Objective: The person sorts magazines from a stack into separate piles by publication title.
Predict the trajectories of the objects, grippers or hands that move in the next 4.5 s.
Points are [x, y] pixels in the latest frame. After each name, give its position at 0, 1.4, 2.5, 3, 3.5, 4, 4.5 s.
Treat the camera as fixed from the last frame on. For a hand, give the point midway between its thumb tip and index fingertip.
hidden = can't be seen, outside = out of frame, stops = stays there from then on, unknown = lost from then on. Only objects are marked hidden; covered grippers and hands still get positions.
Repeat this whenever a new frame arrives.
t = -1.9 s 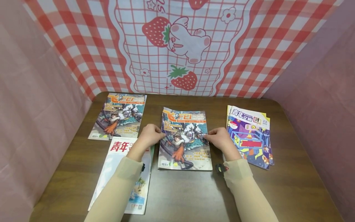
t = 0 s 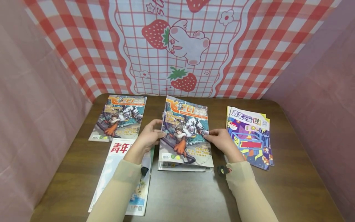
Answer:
comic magazine with orange title: [186, 133] [179, 126] [154, 121] [143, 120] [135, 120] [131, 119] [128, 118]
left hand: [168, 128] [159, 124] [136, 119] [125, 118] [119, 118] [115, 118] [113, 117]
right hand: [209, 134] [204, 126] [180, 119] [168, 118] [161, 117] [155, 117] [152, 116]

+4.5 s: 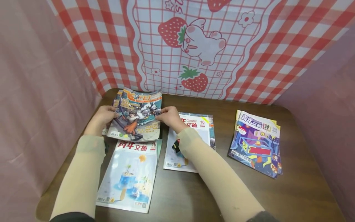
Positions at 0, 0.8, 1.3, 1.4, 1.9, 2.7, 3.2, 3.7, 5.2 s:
left hand: [122, 113] [120, 112] [119, 112] [120, 112] [120, 113] [120, 113] [123, 107] [135, 101] [158, 112]
right hand: [161, 114] [158, 113] [158, 114] [158, 114] [158, 115] [160, 115] [162, 112] [174, 107] [212, 117]

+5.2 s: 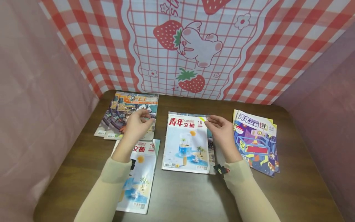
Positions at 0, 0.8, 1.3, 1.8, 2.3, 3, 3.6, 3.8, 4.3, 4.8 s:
left hand: [156, 115] [164, 125] [166, 135] [167, 145] [169, 151] [170, 152] [170, 151] [171, 150] [172, 149] [171, 144]
right hand: [210, 119] [216, 122] [216, 122] [213, 120] [210, 120] [209, 123] [206, 127] stops

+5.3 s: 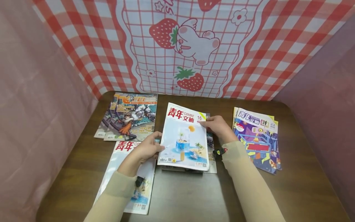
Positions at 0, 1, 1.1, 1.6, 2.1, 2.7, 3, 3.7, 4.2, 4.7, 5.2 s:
white magazine with red title: [184, 137] [165, 146] [162, 148] [149, 157] [137, 167] [131, 174] stops
left hand: [168, 142] [148, 152] [145, 153] [132, 163] [120, 175] [114, 179] [113, 183] [114, 167] [129, 144] [151, 131] [163, 125]
right hand: [205, 123] [191, 123] [188, 125] [179, 134] [167, 141] [160, 143] [161, 144] [167, 139] [176, 132] [192, 125] [206, 122]

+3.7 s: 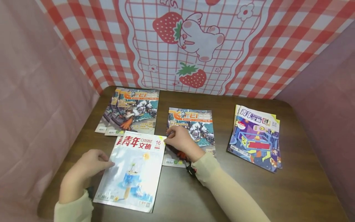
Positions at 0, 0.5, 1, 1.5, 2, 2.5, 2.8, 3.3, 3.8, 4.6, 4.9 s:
comic magazine with orange title: [190, 137] [190, 137] [190, 137] [190, 137] [190, 137] [190, 137] [190, 137] [190, 137] [196, 139] [198, 136] [199, 135]
left hand: [115, 163] [131, 140] [153, 127] [165, 122] [172, 122] [173, 122] [172, 123] [172, 127] [172, 129] [175, 128] [178, 126]
right hand: [169, 136] [177, 129] [194, 122] [208, 120] [218, 122] [221, 123] [221, 124] [220, 127] [216, 130] stops

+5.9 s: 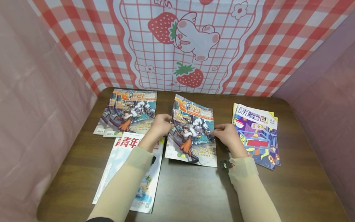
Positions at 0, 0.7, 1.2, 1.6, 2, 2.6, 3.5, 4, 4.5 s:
comic magazine with orange title: [192, 131] [188, 126] [176, 122] [162, 118] [151, 116] [141, 116] [137, 115] stops
left hand: [177, 122] [170, 119] [157, 116] [144, 113] [134, 111] [126, 111] [124, 112] [123, 112] [145, 102]
right hand: [216, 129] [212, 128] [202, 123] [189, 118] [177, 115] [166, 114] [162, 114] [165, 115] [178, 109]

